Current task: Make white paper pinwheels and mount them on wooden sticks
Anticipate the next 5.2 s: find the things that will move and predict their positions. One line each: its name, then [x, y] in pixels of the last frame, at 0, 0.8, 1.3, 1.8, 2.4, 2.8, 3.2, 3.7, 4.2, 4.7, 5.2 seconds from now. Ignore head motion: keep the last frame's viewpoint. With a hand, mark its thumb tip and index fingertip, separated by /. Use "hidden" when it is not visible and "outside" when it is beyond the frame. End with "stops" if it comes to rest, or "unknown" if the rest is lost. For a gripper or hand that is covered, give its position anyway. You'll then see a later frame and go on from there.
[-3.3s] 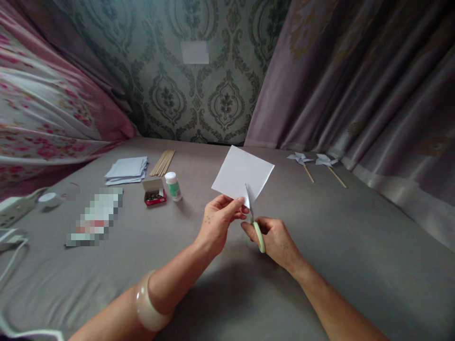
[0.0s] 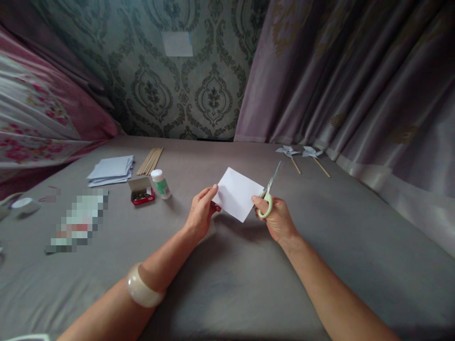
white paper square: [237, 194] [241, 187] [220, 170] [213, 166] [215, 167] [215, 168] [215, 169] [214, 169] [214, 169] [213, 169] [221, 173]
green-handled scissors: [268, 192] [273, 189] [257, 197] [238, 218] [237, 217] [236, 217] [236, 216] [237, 216] stops
left hand: [220, 187]/[222, 193] [244, 207]/[240, 208] [226, 190]/[223, 194] [220, 186]/[216, 191] [223, 187]/[220, 192] [224, 188]/[221, 193] [224, 188]/[220, 194] [224, 188]/[220, 195] [222, 188]/[220, 194] [224, 188]/[220, 194] [229, 192]/[226, 197]
right hand: [252, 198]/[262, 208] [256, 194]/[264, 204] [246, 199]/[250, 214] [226, 225]/[240, 233] [224, 227]/[242, 235] [224, 226]/[241, 235] [224, 226]/[242, 235] [224, 226]/[243, 235] [225, 224]/[244, 234] [225, 222]/[244, 234] [227, 220]/[244, 231]

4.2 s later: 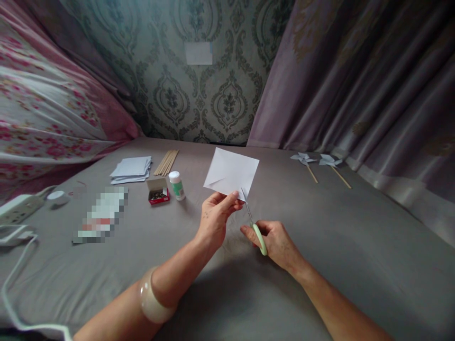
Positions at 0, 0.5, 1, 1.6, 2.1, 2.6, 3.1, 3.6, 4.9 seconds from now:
white paper square: [232, 173] [231, 174] [238, 178] [237, 178] [237, 179] [236, 180] [239, 184] [256, 202] [234, 171]
green-handled scissors: [253, 223] [253, 222] [255, 221] [255, 221] [255, 221] [255, 222] [285, 199] [285, 201] [263, 215]
left hand: [239, 193]/[236, 199] [241, 194]/[236, 199] [247, 198]/[242, 203] [246, 198]/[241, 203] [246, 198]/[242, 203] [246, 197]/[240, 202] [230, 195]/[227, 198] [244, 204]/[243, 203] [238, 192]/[232, 197]
right hand: [240, 231]/[260, 242] [240, 229]/[259, 242] [243, 227]/[259, 239] [243, 226]/[262, 240] [243, 227]/[263, 241] [243, 228]/[261, 241] [270, 201]/[269, 210] [269, 206]/[279, 216] [256, 216]/[255, 231]

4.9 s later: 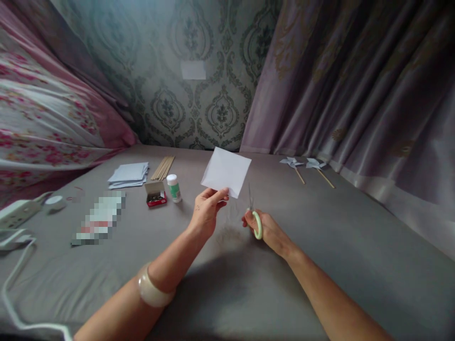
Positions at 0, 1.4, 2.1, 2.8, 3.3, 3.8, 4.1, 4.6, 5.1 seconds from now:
green-handled scissors: [252, 210] [242, 218] [242, 218] [243, 218] [245, 217] stops
right hand: [246, 210]/[247, 226] [232, 227]/[248, 238] [232, 224]/[247, 238] [234, 223]/[248, 239] [233, 222]/[247, 236] stops

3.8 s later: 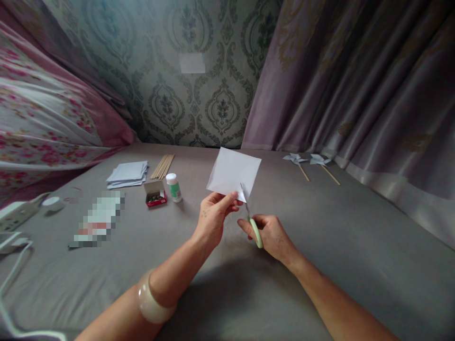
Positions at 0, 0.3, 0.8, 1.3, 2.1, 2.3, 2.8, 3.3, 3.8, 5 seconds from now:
white paper square: [234, 174] [235, 174] [234, 174] [233, 175] [240, 189] [246, 195] [243, 200] [244, 202] [248, 203] [248, 203]
green-handled scissors: [250, 217] [251, 217] [251, 217] [251, 217] [347, 240] [355, 238] [357, 240] [357, 239] [361, 239] [361, 239]
left hand: [240, 194]/[236, 197] [240, 193]/[235, 198] [240, 193]/[234, 198] [239, 194]/[234, 199] [234, 200]/[232, 201] [237, 204]/[237, 205] [233, 207]/[235, 206] [232, 207]/[233, 200] [233, 211]/[235, 207] [180, 190]/[171, 183]
right hand: [237, 224]/[254, 235] [237, 223]/[254, 236] [238, 223]/[254, 237] [238, 223]/[254, 237] [341, 253]/[366, 265] [348, 249]/[380, 263] [358, 253]/[377, 258] [359, 252]/[380, 264] [269, 219]/[263, 215] [255, 217]/[248, 215]

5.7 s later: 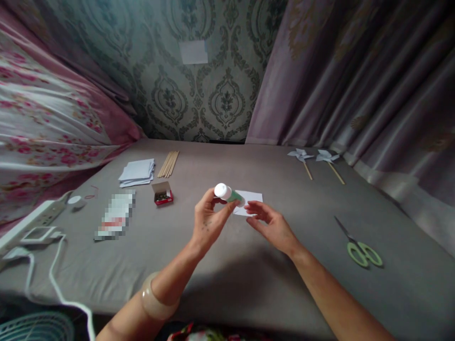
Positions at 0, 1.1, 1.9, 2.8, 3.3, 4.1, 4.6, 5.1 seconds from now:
green and white glue stick: [231, 196] [274, 191] [252, 193] [252, 195] [259, 191] [252, 195] stops
left hand: [236, 202]/[229, 196] [244, 211]/[247, 211] [246, 217]/[247, 216] [246, 218]/[250, 211] stops
right hand: [248, 218]/[247, 205] [277, 185]/[278, 187] [248, 194]/[253, 194] [249, 198]/[249, 195] [254, 192]/[255, 191] [248, 197]/[249, 194] stops

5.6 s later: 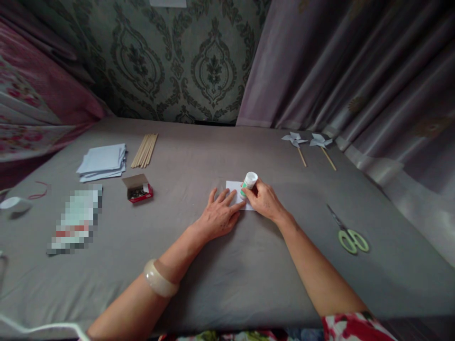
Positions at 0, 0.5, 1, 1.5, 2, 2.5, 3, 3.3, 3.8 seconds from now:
green and white glue stick: [247, 186] [243, 185] [247, 188] [243, 185] [246, 187] [243, 186] [245, 185] [249, 185] [289, 167]
left hand: [238, 214]/[245, 204] [238, 213]/[246, 205] [238, 213]/[246, 206] [238, 214]/[247, 205] [238, 213]/[247, 205] [238, 213]/[246, 205] [238, 213]/[246, 205] [238, 213]/[246, 205] [236, 201]/[236, 199]
right hand: [242, 189]/[242, 186] [241, 189]/[242, 186] [242, 190]/[241, 186] [241, 190]/[240, 185] [241, 191]/[240, 187] [241, 190]/[240, 185] [241, 190]/[241, 185] [244, 188]/[245, 183] [295, 165]/[290, 166]

